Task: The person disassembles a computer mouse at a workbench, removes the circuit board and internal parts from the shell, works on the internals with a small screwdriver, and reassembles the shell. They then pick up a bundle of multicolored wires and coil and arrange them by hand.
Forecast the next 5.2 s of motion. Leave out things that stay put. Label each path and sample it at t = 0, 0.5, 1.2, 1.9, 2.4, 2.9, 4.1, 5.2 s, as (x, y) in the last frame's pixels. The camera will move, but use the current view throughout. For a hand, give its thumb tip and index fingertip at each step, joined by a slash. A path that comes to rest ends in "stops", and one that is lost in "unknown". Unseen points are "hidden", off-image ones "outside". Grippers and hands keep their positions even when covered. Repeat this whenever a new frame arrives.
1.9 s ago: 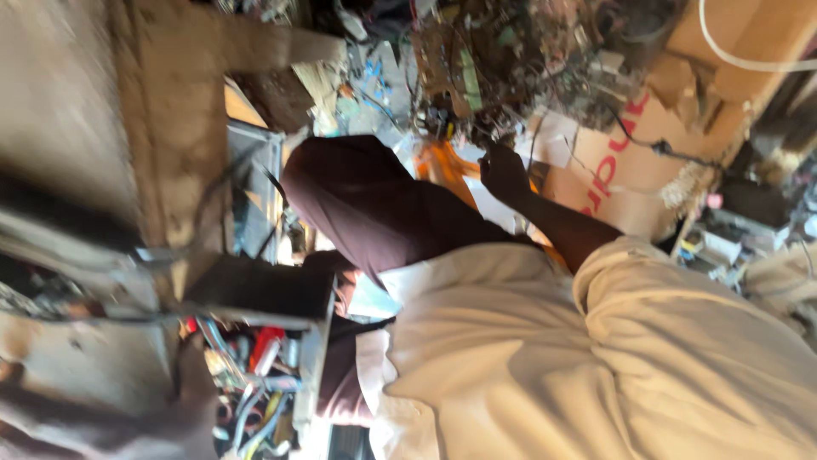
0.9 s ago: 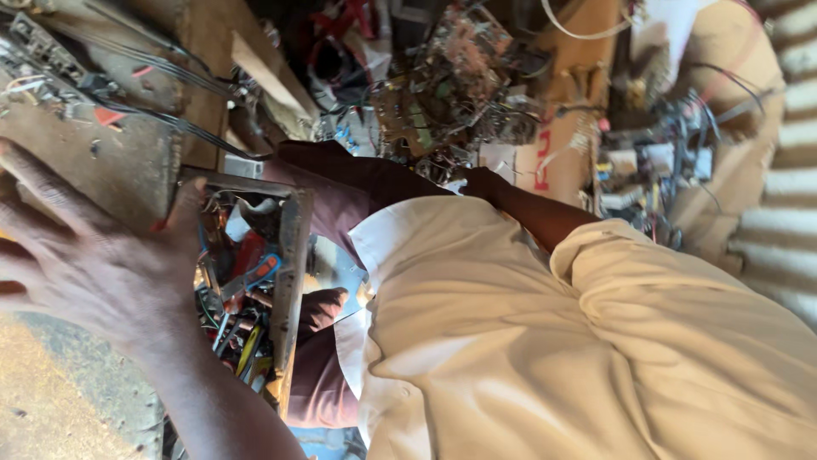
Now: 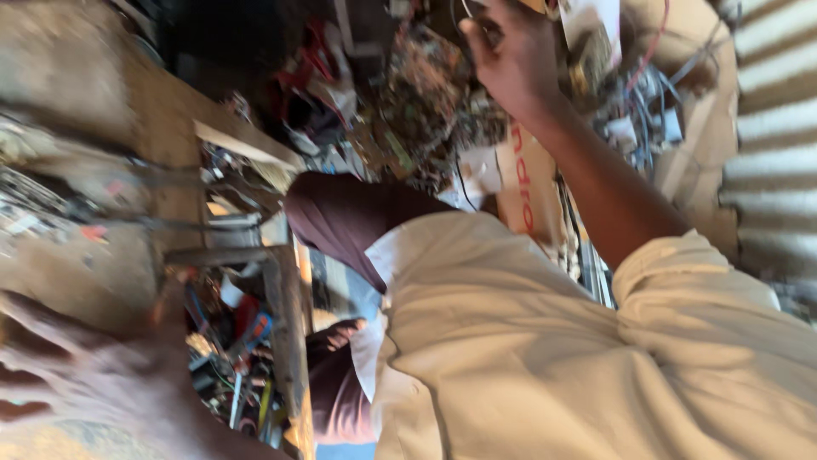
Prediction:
left hand: (167, 291)/(30, 309) (175, 284)/outside (335, 230)/(277, 146) (351, 263)/(324, 158) (343, 201)/(243, 129) (217, 244)/(210, 159) (241, 323)/(255, 292) (253, 367)/(255, 332)
right hand: (467, 24)/outside (391, 120)/(387, 84) (357, 239)/(280, 182) (343, 147)/(269, 93) (336, 188)/(272, 186) (376, 277)/(278, 210) outside outside

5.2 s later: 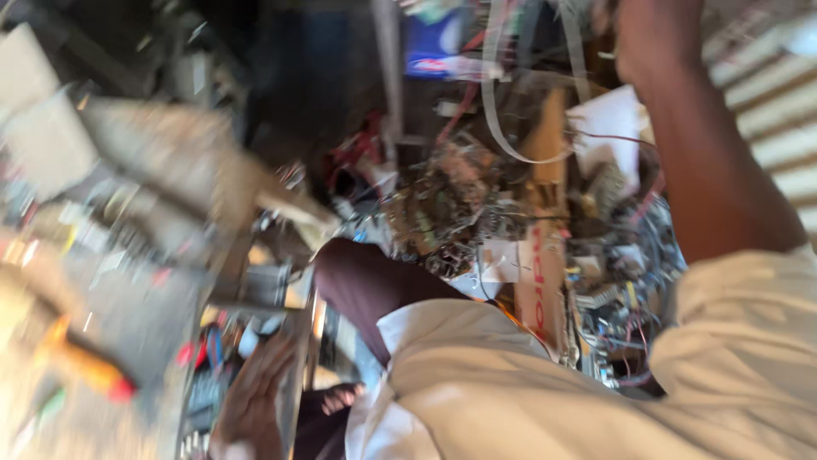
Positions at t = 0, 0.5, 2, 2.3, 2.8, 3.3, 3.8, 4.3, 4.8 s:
coiled bundle of multicolored wires: hidden (182, 377) outside outside (98, 452) outside outside outside outside
left hand: (250, 416)/(260, 382) outside outside outside outside outside outside outside outside
right hand: outside (208, 365)/(192, 365) (88, 448)/(73, 447) outside/(73, 458) (77, 433)/(65, 433) (96, 441)/(73, 441) (94, 455)/(72, 450) outside (57, 446)/(10, 440)

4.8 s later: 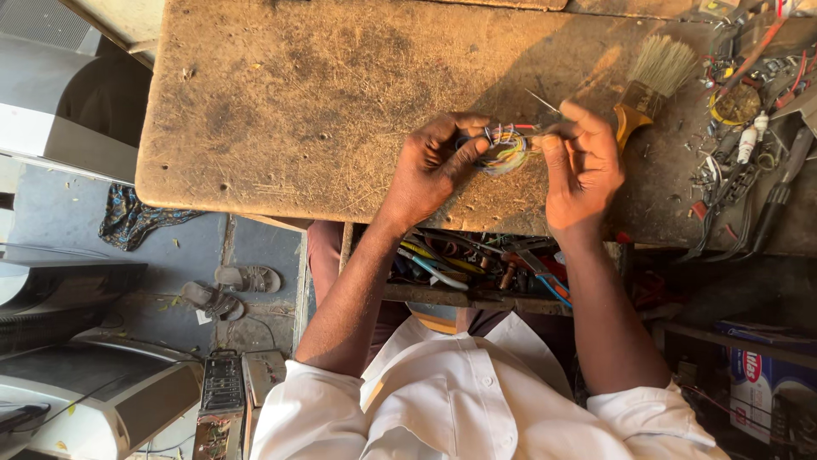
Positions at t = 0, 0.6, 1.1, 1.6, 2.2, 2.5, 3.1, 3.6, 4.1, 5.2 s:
coiled bundle of multicolored wires: (503, 148) (498, 150) (497, 149) (491, 145) (495, 146) (496, 148) (501, 147) (503, 145) (504, 140) (489, 128)
left hand: (484, 147)/(488, 128) (478, 143)/(479, 120) (478, 145)/(479, 122) (472, 139)/(471, 111) (477, 140)/(475, 111) (479, 146)/(478, 115) (478, 150)/(480, 120) (480, 154)/(480, 115) (476, 155)/(473, 99) (467, 137)/(445, 74)
right hand: (548, 136)/(568, 105) (562, 136)/(559, 130) (580, 134)/(573, 136) (541, 148)/(551, 111) (528, 162)/(523, 138) (532, 145)/(525, 131) (540, 168)/(538, 138) (494, 172)/(500, 166) (491, 169)/(500, 166) (501, 167)/(515, 160)

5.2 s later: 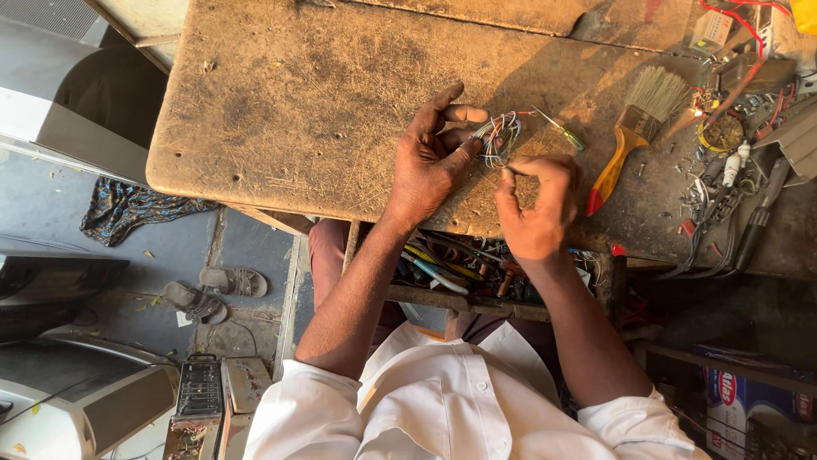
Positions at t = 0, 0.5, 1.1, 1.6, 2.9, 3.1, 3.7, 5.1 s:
coiled bundle of multicolored wires: (498, 138) (497, 142) (477, 137) (469, 130) (495, 148) (493, 148) (489, 156) (491, 149)
left hand: (476, 145)/(459, 85) (487, 153)/(471, 87) (467, 136)/(450, 86) (458, 126)/(439, 87) (478, 142)/(472, 102) (478, 141)/(474, 103) (480, 144)/(481, 108) (479, 141)/(480, 114)
right hand: (507, 176)/(523, 168) (507, 175)/(531, 147) (511, 176)/(511, 174) (567, 171)/(565, 161) (526, 148)/(537, 148) (541, 144)/(545, 150) (518, 154)/(520, 146) (515, 167)/(513, 154)

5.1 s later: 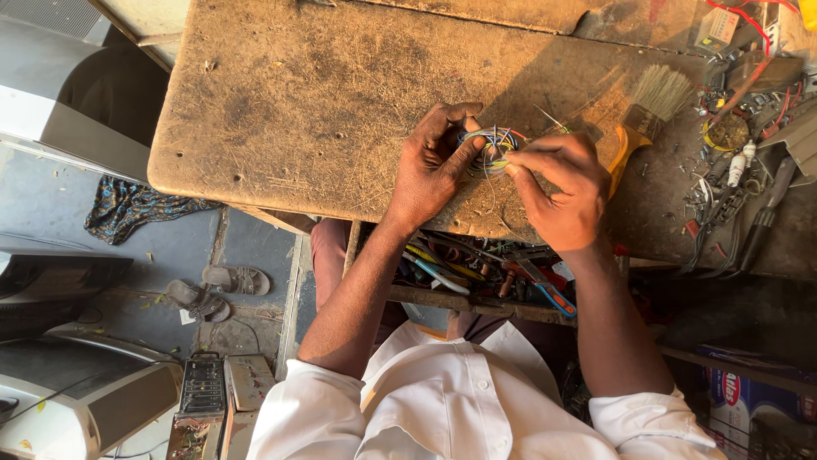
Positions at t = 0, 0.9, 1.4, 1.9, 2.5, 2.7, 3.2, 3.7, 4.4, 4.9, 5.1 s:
left hand: (481, 141)/(482, 114) (487, 150)/(490, 125) (484, 143)/(484, 120) (491, 154)/(491, 129) (482, 141)/(478, 121) (481, 140)/(476, 120) (470, 132)/(463, 106) (471, 155)/(478, 105) (477, 146)/(468, 98) (473, 147)/(473, 101) (482, 154)/(474, 102)
right hand: (517, 167)/(514, 155) (540, 140)/(548, 131) (557, 155)/(558, 143) (544, 137)/(541, 118) (533, 144)/(543, 139) (531, 167)/(545, 150) (569, 168)/(574, 154) (582, 126)/(580, 102) (538, 153)/(553, 117) (546, 146)/(547, 129) (530, 149)/(527, 137)

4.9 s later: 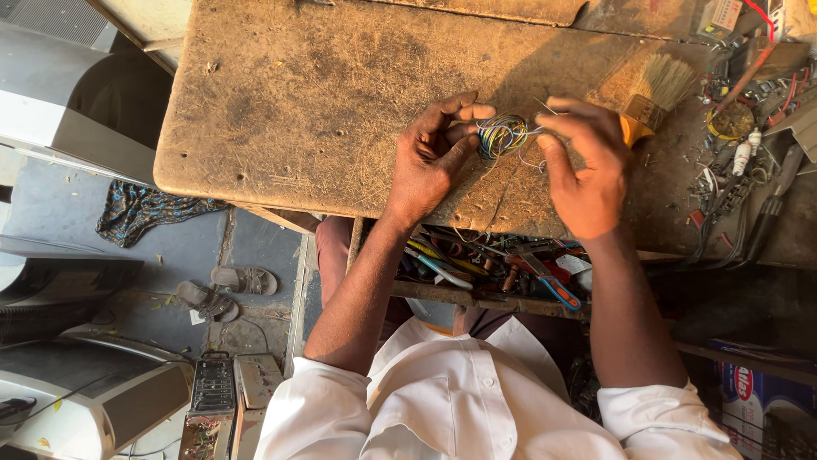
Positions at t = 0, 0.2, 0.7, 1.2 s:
coiled bundle of multicolored wires: (500, 134) (497, 133) (496, 143) (505, 156)
left hand: (473, 141)/(473, 95) (482, 148)/(473, 96) (484, 147)/(471, 89) (495, 160)/(477, 88)
right hand: (546, 138)/(546, 121) (530, 141)/(526, 130) (519, 151)/(526, 135) (498, 144)/(498, 138)

